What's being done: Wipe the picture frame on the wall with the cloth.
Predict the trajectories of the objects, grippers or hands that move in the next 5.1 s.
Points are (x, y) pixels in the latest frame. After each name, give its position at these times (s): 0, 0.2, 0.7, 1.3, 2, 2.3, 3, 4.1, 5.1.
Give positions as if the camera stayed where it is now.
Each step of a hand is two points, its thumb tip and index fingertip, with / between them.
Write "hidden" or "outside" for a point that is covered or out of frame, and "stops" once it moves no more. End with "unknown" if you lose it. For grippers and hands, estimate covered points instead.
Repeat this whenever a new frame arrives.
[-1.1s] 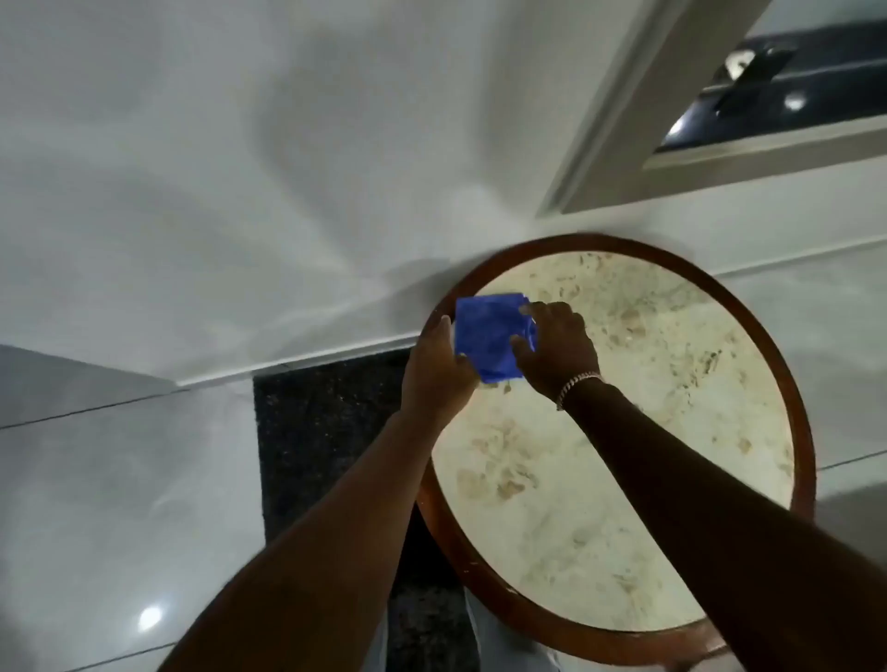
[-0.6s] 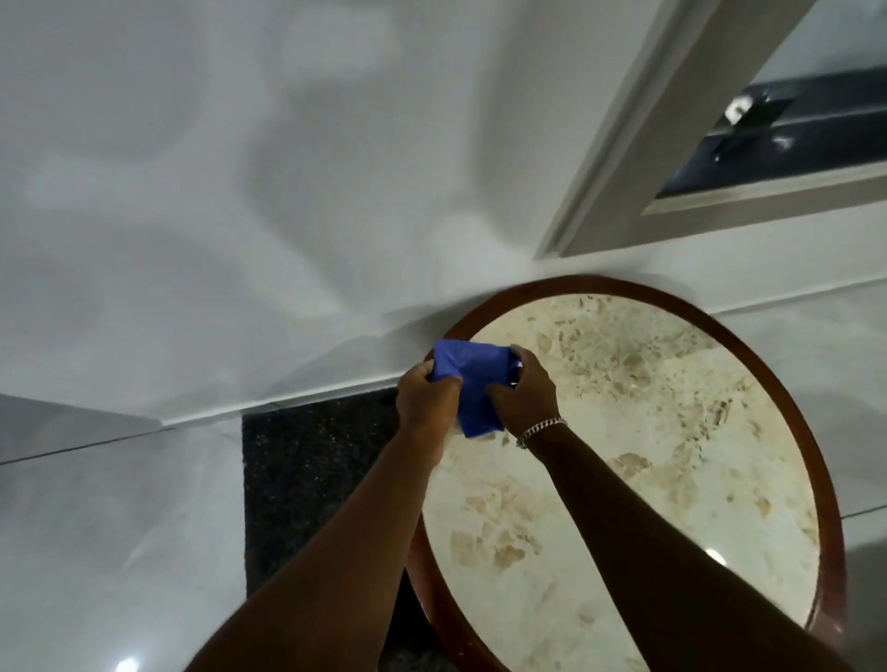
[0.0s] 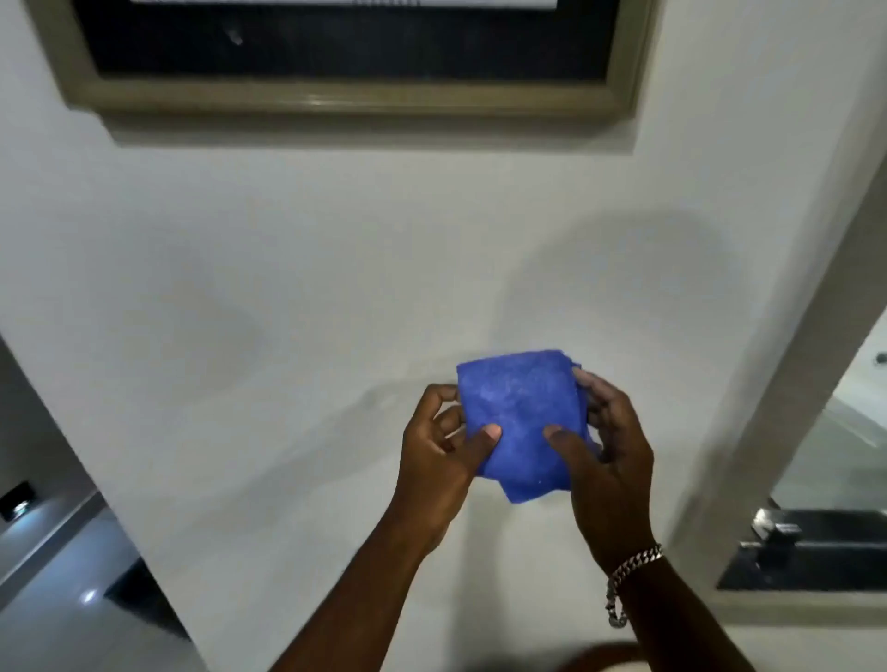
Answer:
blue folded cloth: (524, 420) (528, 262) (506, 104) (465, 109) (325, 101) (310, 103) (341, 118) (214, 100) (247, 104)
left hand: (505, 420)/(484, 392) (488, 264)/(472, 226) outside outside outside outside outside outside outside
right hand: (552, 422)/(574, 368) (529, 236)/(598, 172) (497, 86)/(490, 46) (413, 88)/(454, 47) (277, 91)/(293, 55) (259, 73)/(276, 48) (263, 87)/(275, 75) (122, 55)/(146, 57) (154, 75)/(177, 66)

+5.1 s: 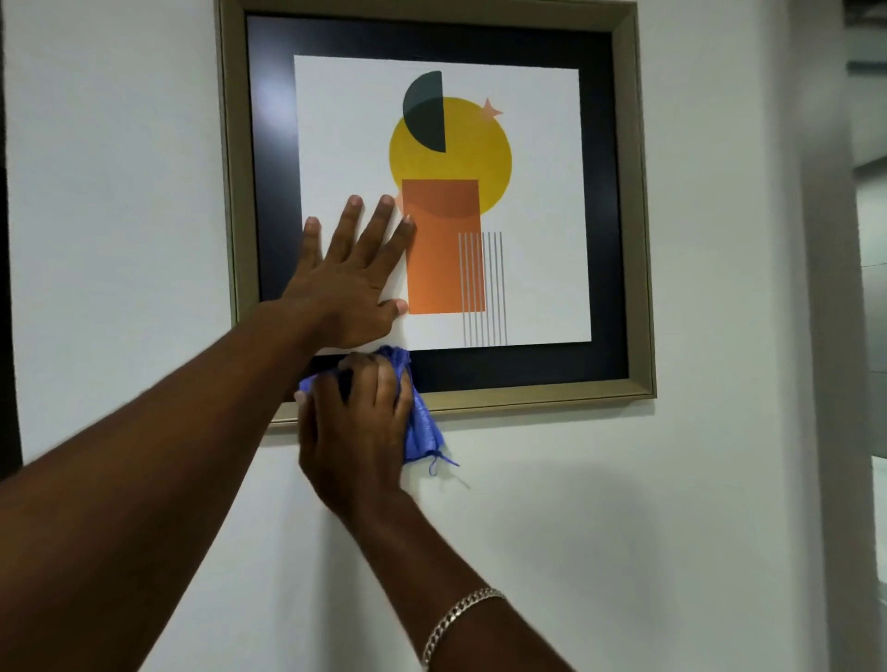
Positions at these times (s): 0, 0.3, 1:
blue folded cloth: (377, 403) (493, 396) (599, 413)
left hand: (405, 298)/(403, 211) (405, 302)/(404, 220) (576, 423)/(550, 397)
right hand: (313, 393)/(326, 383) (445, 381)/(458, 386) (596, 419)/(610, 363)

